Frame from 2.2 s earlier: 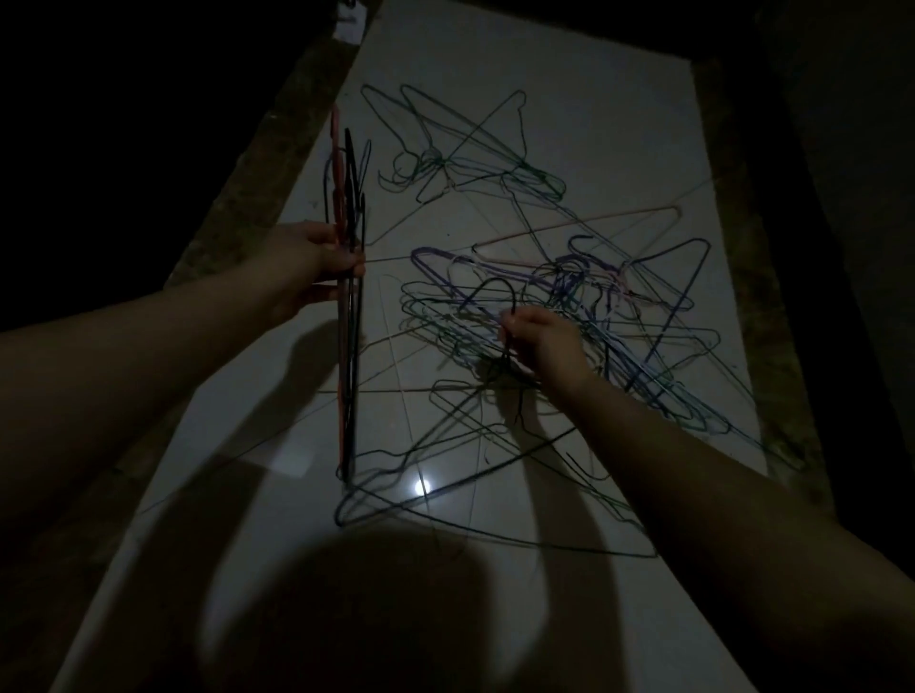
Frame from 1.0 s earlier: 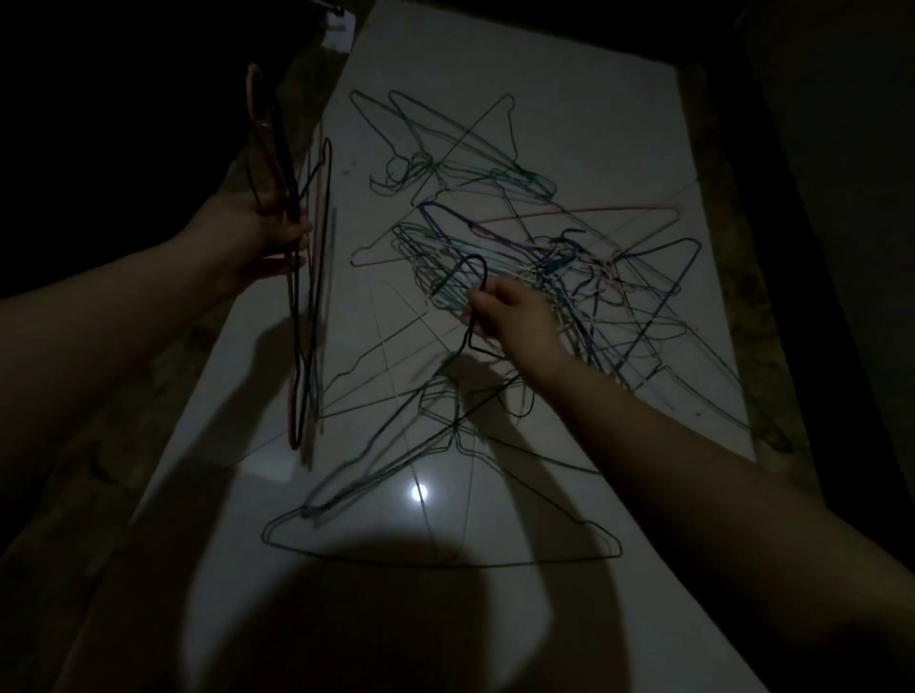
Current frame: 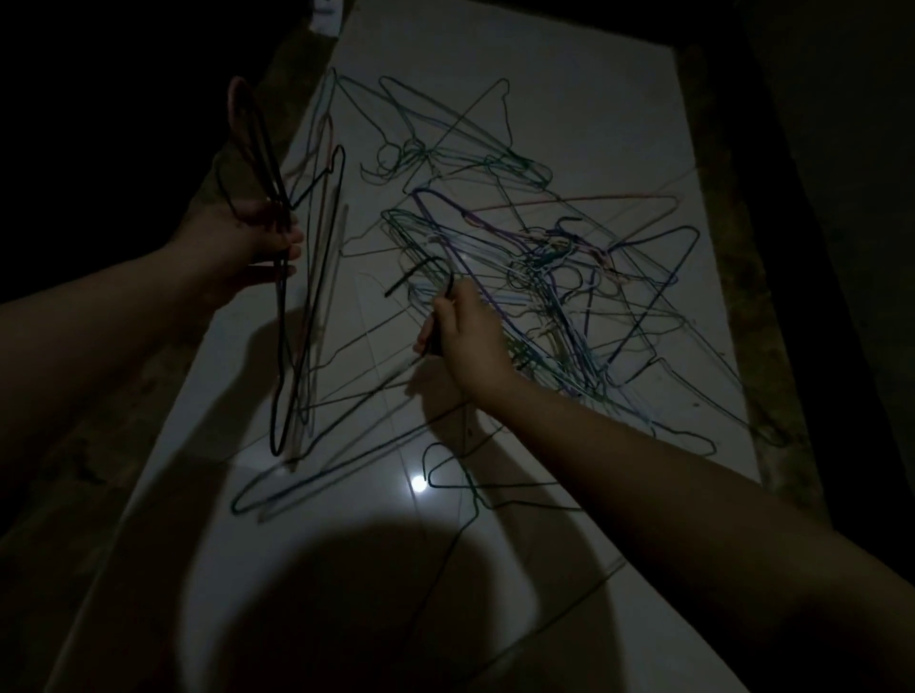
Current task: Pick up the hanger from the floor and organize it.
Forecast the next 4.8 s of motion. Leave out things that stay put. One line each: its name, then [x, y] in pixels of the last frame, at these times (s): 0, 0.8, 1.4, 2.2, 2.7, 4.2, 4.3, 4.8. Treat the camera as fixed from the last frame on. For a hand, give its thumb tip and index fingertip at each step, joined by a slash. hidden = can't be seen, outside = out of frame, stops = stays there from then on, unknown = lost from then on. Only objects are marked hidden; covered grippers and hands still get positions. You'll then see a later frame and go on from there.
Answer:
bunch of red and black hangers: [295, 272] [292, 277] [296, 281] [299, 289] [281, 285] [283, 294] [283, 292] [275, 292]
black hanger: [415, 393] [454, 368] [444, 405] [468, 302] [470, 330] [438, 359] [438, 358] [429, 369]
left hand: [296, 239]/[302, 222] [292, 252]/[299, 237] [288, 253]/[299, 237] [301, 257]/[312, 245] [278, 262]/[289, 247] [281, 274]/[294, 260] [283, 273]/[295, 260] [273, 270]/[284, 256]
right hand: [438, 305]/[430, 321] [476, 292]/[475, 301] [491, 300]/[485, 311] [542, 247]/[542, 261] [529, 257]/[537, 271] [509, 395]/[515, 382] [515, 392]/[522, 384] [521, 410]/[535, 388]

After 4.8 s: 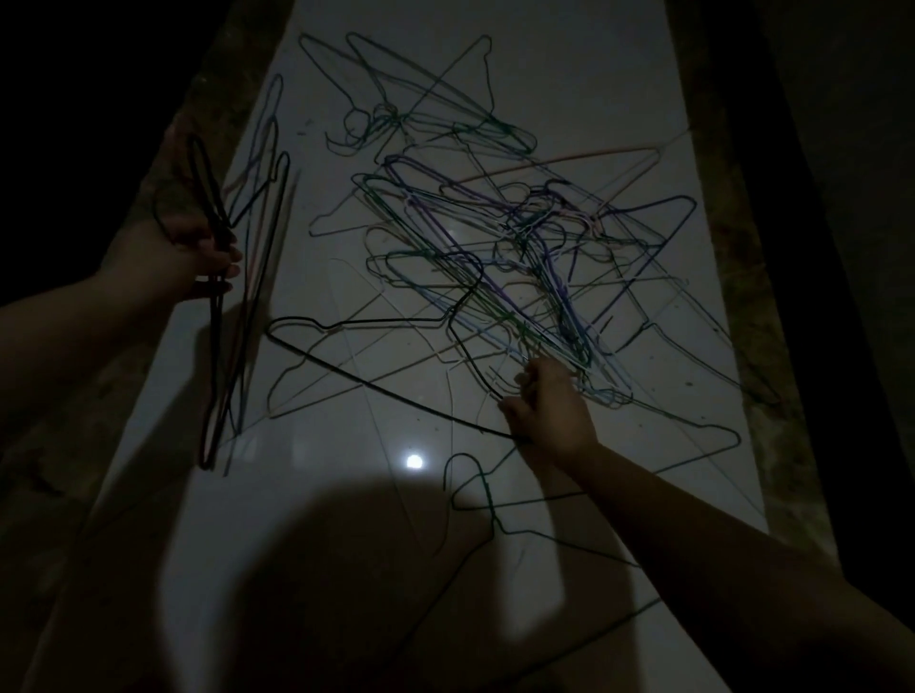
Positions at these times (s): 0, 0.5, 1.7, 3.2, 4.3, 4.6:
bunch of red and black hangers: [232, 283] [238, 284] [350, 304] [360, 303] [313, 329] [329, 344]
black hanger: [410, 357] [412, 360] [366, 312] hidden hidden hidden
green wire hanger: [510, 596] [510, 596] [510, 596] [510, 596] [488, 669] [489, 665]
left hand: [228, 258]/[238, 242] [235, 260]/[247, 243] [347, 265]/[362, 251] [362, 283]/[374, 266] [326, 301]/[325, 286] [335, 313]/[340, 301]
right hand: [508, 398]/[522, 374] [462, 368]/[482, 366] [352, 263]/[348, 276] [448, 446]/[467, 424] [457, 450]/[477, 440] [453, 451]/[476, 443]

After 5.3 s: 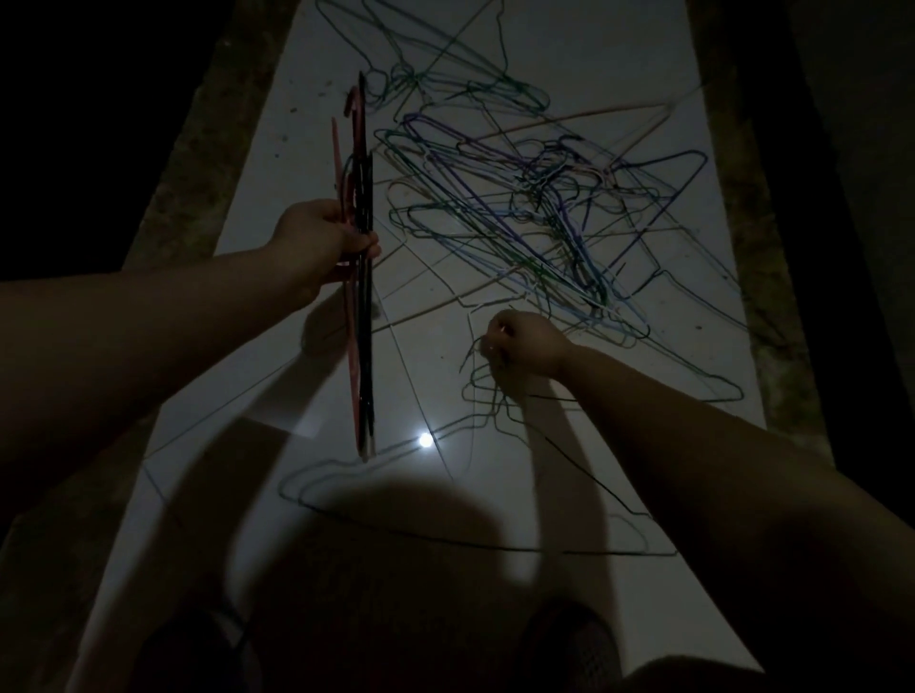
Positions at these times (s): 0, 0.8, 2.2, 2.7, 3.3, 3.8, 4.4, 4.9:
bunch of red and black hangers: [357, 269] [327, 243] [313, 238] [304, 246] [309, 240] [313, 236] [320, 234] [322, 234]
green wire hanger: [483, 486] [494, 392] [526, 230] [449, 247] [438, 267] [448, 281] [449, 340] [453, 338]
green wire hanger: [600, 372] [600, 383] [564, 362] [535, 362] [534, 361] [547, 370] [664, 272] [664, 272]
left hand: [364, 239]/[368, 221] [337, 210]/[334, 190] [319, 207]/[311, 192] [302, 212]/[299, 196] [307, 210]/[306, 191] [312, 206]/[317, 192] [319, 206]/[322, 191] [323, 209]/[323, 188]
right hand: [493, 339]/[493, 345] [507, 264]/[503, 280] [587, 140]/[583, 163] [519, 185]/[538, 179] [528, 201]/[531, 193] [554, 239]/[540, 199] [558, 271]/[561, 252] [561, 269]/[564, 281]

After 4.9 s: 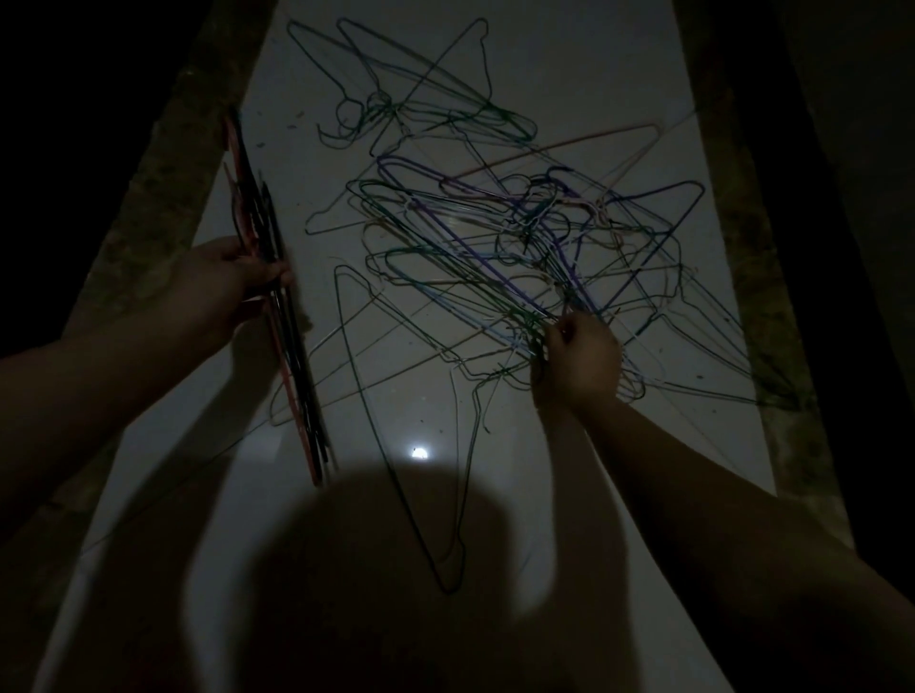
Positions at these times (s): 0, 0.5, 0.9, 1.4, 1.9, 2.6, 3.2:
bunch of red and black hangers: [279, 300] [276, 301] [279, 299] [278, 301] [315, 329] [353, 341] [303, 350]
green wire hanger: [429, 412] [435, 408] [429, 389] [412, 368] [351, 340] [367, 340] hidden
left hand: [281, 270]/[278, 251] [278, 271]/[280, 252] [279, 273]/[284, 252] [279, 271]/[283, 251] [328, 277]/[332, 264] [384, 309]/[371, 290] [318, 313]/[322, 289]
right hand: [549, 321]/[554, 333] [555, 345]/[560, 328] [566, 341]/[553, 343] [531, 293]/[532, 280] [408, 220]/[416, 181] [377, 216]/[386, 188] [338, 263]/[342, 219]

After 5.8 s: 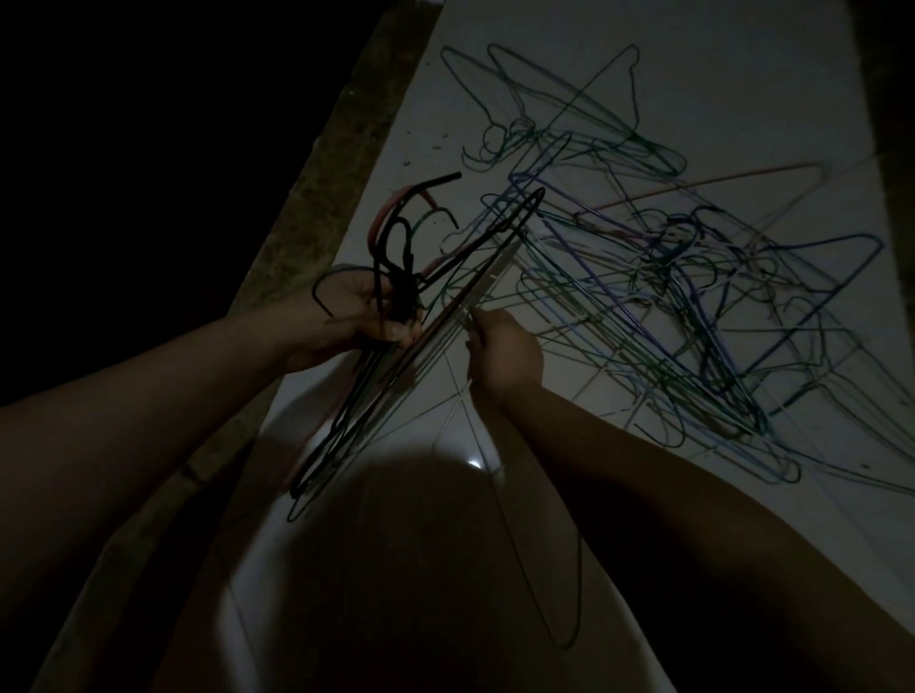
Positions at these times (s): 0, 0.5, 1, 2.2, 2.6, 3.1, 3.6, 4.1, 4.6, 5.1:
bunch of red and black hangers: hidden hidden [383, 298] [610, 320] [614, 326] [596, 327] [590, 321] [611, 340] [627, 351] [725, 396]
green wire hanger: [808, 414] [808, 414] [808, 414] [808, 414] [808, 414] [826, 411] [829, 373] [848, 426] [891, 452] outside
right hand: [479, 333]/[474, 328] [487, 348]/[472, 317] [492, 334]/[489, 309] [754, 395]/[749, 413] [769, 374]/[764, 353] [797, 363]/[793, 348] [825, 377]/[840, 358] outside outside outside

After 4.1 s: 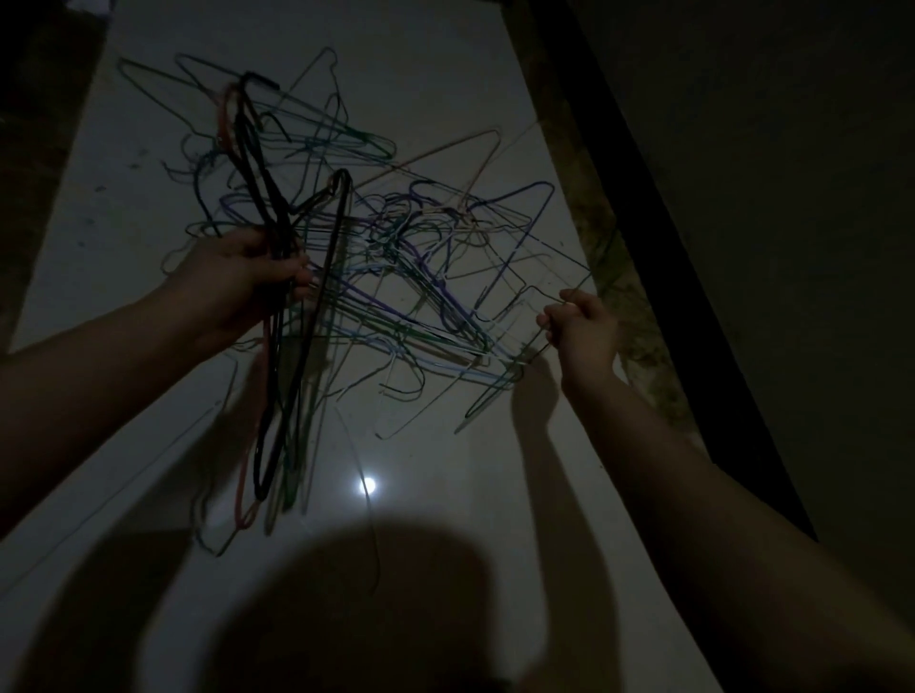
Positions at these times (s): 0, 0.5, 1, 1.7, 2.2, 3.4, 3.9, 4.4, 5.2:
bunch of red and black hangers: [286, 307] [296, 312] [386, 325] [425, 315] [368, 313] [185, 331] [174, 333] [156, 328] [123, 293]
green wire hanger: [550, 326] [574, 335] [615, 366] [489, 320] [392, 332] hidden hidden hidden hidden
white wire hanger: [326, 426] [326, 426] [326, 426] [326, 426] [326, 426] [326, 426] [326, 421] [321, 424] [322, 458]
left hand: [300, 265]/[309, 245] [316, 271]/[325, 252] [409, 284]/[422, 265] [449, 281]/[457, 257] [390, 267]/[397, 244] [214, 291]/[210, 267] [198, 295]/[191, 274] [187, 287]/[176, 265] [153, 249]/[139, 225]
right hand: [556, 314]/[557, 300] [588, 333]/[586, 322] [648, 357]/[651, 357] [485, 318]/[479, 297] [388, 300]/[381, 270] [334, 400]/[348, 403] [329, 403]/[344, 419] [340, 388]/[338, 410] [316, 400]/[320, 417]

